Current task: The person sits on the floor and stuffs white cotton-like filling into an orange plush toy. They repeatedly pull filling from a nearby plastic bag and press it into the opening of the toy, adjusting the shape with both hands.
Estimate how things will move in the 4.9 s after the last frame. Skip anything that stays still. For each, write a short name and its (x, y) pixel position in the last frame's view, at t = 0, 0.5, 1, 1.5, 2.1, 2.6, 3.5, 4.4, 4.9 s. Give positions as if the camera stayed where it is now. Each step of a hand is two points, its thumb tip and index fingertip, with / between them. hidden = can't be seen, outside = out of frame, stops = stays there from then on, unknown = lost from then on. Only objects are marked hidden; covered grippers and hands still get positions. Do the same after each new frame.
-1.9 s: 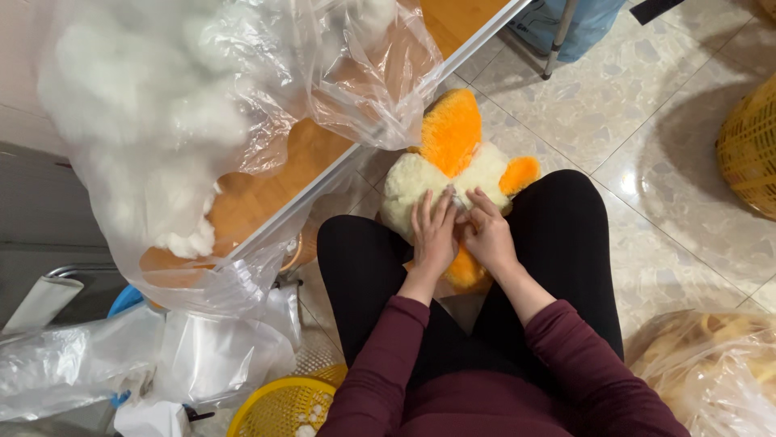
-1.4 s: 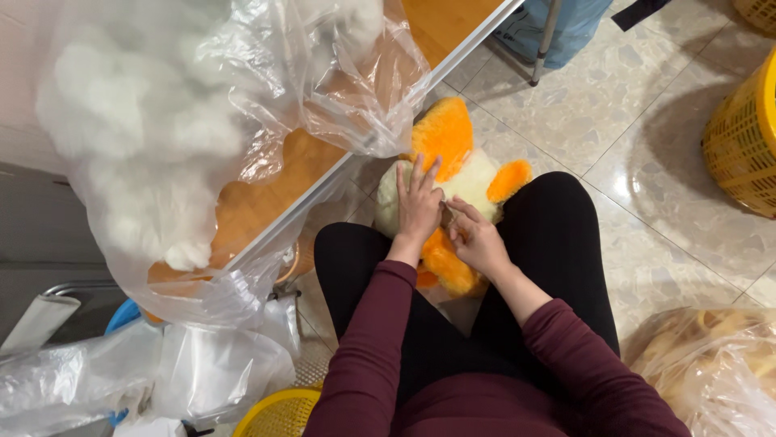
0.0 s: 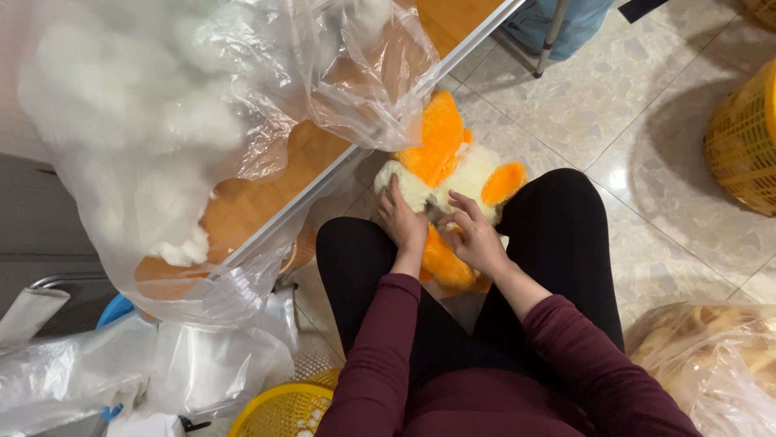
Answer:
small tuft of white filling: hidden hidden hidden hidden hidden hidden (219, 220) (439, 188) (457, 208)
left hand: (428, 206)/(394, 175) (436, 212)/(410, 169) (423, 196)/(400, 166) (439, 220)/(408, 208) (428, 218)/(422, 212) (322, 182)/(258, 195) (223, 185)/(204, 191) (444, 209)/(444, 199) (458, 244)/(453, 216)
right hand: (457, 235)/(443, 224) (461, 234)/(449, 219) (446, 245)/(429, 235) (462, 219)/(452, 209) (470, 218)/(467, 193) (459, 219)/(457, 190) (457, 225)/(453, 194) (464, 221)/(452, 188) (469, 218)/(459, 184)

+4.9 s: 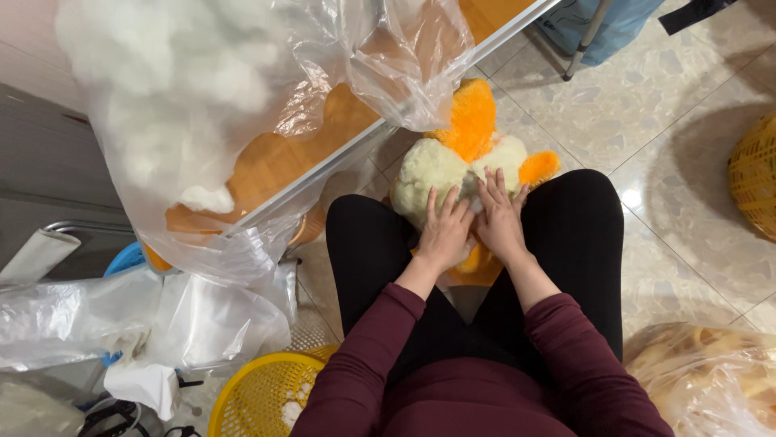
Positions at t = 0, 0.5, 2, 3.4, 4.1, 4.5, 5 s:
large clump of white filling: hidden hidden hidden (327, 111) (327, 111) (345, 136) (435, 192)
left hand: (472, 240)/(469, 211) (467, 255)/(458, 237) (340, 141)/(292, 129) (336, 119)/(273, 101) (334, 125)/(334, 104) (341, 173)/(349, 148) (463, 213)/(463, 214)
right hand: (485, 215)/(479, 179) (486, 214)/(480, 180) (475, 219)/(467, 186) (477, 221)/(467, 190) (477, 222)/(466, 186) (476, 210)/(468, 176) (471, 219)/(473, 183)

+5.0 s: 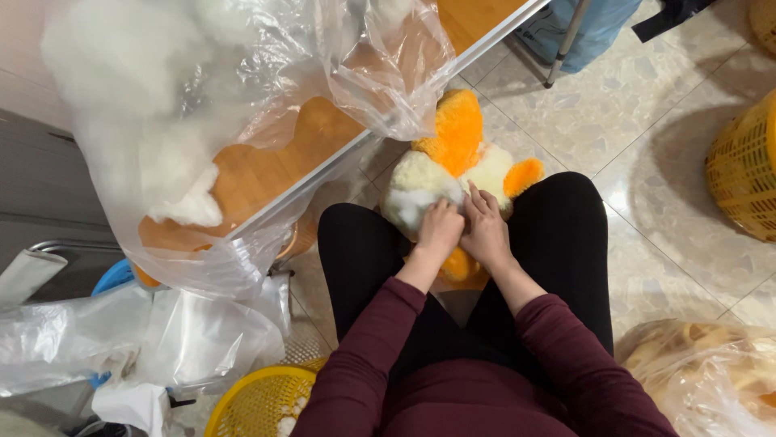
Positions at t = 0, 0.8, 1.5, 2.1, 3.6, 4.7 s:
orange and cream plush toy: (453, 186) (454, 185) (452, 188) (448, 190) (436, 201) (445, 194)
large clump of white filling: (427, 202) (448, 209) (462, 219) (452, 222) hidden hidden
left hand: (456, 222)/(456, 223) (446, 224)/(430, 182) (446, 235)/(453, 224) (451, 239)/(452, 204) (416, 221)/(415, 189) (433, 222)/(422, 213)
right hand: (465, 227)/(465, 192) (471, 227)/(469, 188) (477, 233)/(470, 194) (467, 216)/(472, 188) (446, 269)/(451, 269) (461, 223)/(468, 221)

